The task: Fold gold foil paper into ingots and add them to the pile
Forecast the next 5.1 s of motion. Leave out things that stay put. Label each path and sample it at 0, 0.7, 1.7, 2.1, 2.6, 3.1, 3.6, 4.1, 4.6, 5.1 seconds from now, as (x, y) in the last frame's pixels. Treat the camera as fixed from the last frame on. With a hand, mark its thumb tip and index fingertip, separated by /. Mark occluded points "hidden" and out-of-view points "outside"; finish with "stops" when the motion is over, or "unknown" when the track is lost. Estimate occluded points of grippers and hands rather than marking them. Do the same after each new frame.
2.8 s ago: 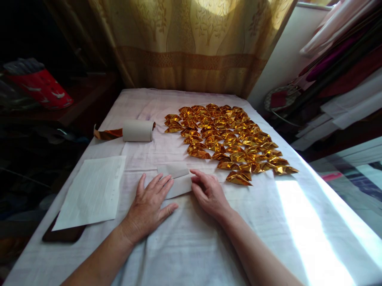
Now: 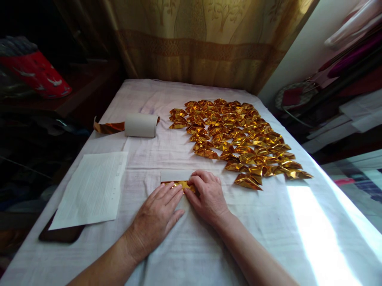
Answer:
left hand: (182, 209)/(185, 192) (178, 211)/(182, 194) (175, 209)/(179, 198) (173, 197)/(174, 192) (172, 192)/(171, 189) (170, 186)/(167, 189) (169, 185)/(165, 188) stops
right hand: (187, 188)/(188, 185) (194, 188)/(191, 185) (187, 192)/(180, 186) (181, 193)/(176, 187) (180, 186)/(178, 187) (177, 184)/(180, 187) (178, 183)/(180, 186) (176, 184)/(180, 185) (183, 184)/(181, 185) (177, 185)/(180, 183)

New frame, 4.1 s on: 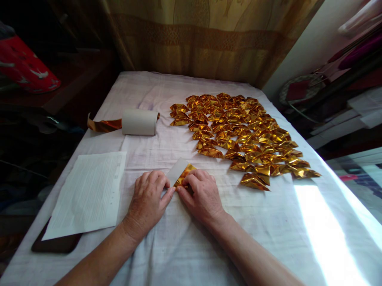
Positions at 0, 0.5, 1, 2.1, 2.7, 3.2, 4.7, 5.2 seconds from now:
left hand: (171, 187)/(168, 189) (170, 187)/(168, 188) (169, 187)/(168, 188) (183, 191)/(177, 186) (166, 191)/(178, 182) (173, 204)/(181, 189) (178, 206)/(183, 191) (176, 204)/(183, 191)
right hand: (178, 186)/(184, 187) (186, 185)/(185, 187) (180, 186)/(183, 185) (198, 180)/(190, 175) (184, 196)/(181, 195) (189, 188)/(191, 189) (194, 183)/(192, 185) (188, 184)/(188, 184)

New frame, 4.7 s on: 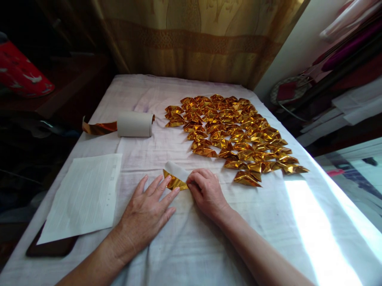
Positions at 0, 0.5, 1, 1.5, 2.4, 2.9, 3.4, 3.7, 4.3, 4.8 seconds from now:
left hand: (174, 206)/(179, 191) (172, 204)/(178, 190) (166, 195)/(173, 184) (174, 194)/(175, 187) (171, 183)/(168, 182) (170, 179)/(167, 177) (169, 180)/(174, 174) (170, 180)/(175, 175) (183, 197)/(184, 176) (171, 188)/(171, 182)
right hand: (190, 182)/(187, 184) (184, 183)/(183, 183) (179, 194)/(181, 187) (181, 194)/(184, 187) (187, 179)/(188, 183) (188, 176)/(190, 178) (183, 180)/(180, 168) (178, 192)/(177, 171) (183, 194)/(185, 172) (186, 190)/(185, 172)

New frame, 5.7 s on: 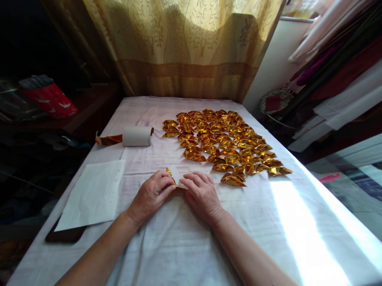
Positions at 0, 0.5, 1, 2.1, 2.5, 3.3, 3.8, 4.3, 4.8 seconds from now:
gold foil paper sheet: (175, 184) (173, 183) (171, 187) (172, 187) (172, 186) (165, 187) stops
left hand: (173, 185)/(174, 186) (167, 190)/(168, 190) (169, 200)/(167, 198) (170, 200)/(168, 197) (165, 198)/(165, 199) (153, 194)/(159, 196) (162, 206)/(169, 199) (163, 207)/(172, 196) (165, 207)/(172, 199)
right hand: (184, 186)/(180, 182) (172, 197)/(173, 198) (176, 198)/(175, 199) (180, 186)/(177, 189) (187, 179)/(177, 173) (173, 192)/(170, 191) (173, 190)/(171, 190) (172, 190)/(172, 188) (174, 186)/(171, 187)

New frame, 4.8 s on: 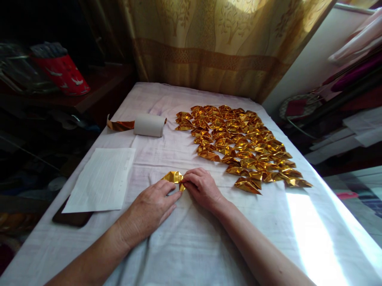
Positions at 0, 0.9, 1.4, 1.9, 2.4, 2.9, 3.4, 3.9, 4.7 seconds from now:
left hand: (174, 203)/(182, 196) (163, 190)/(167, 185) (165, 196)/(169, 185) (165, 188)/(169, 186) (166, 185)/(167, 183) (165, 184)/(168, 182) (164, 182)/(167, 182) (170, 192)/(176, 179) (172, 207)/(178, 185)
right hand: (184, 182)/(181, 183) (180, 196)/(178, 188) (179, 192)/(178, 187) (182, 189)/(178, 188) (185, 183)/(183, 182) (185, 181)/(182, 181) (179, 200)/(176, 179) stops

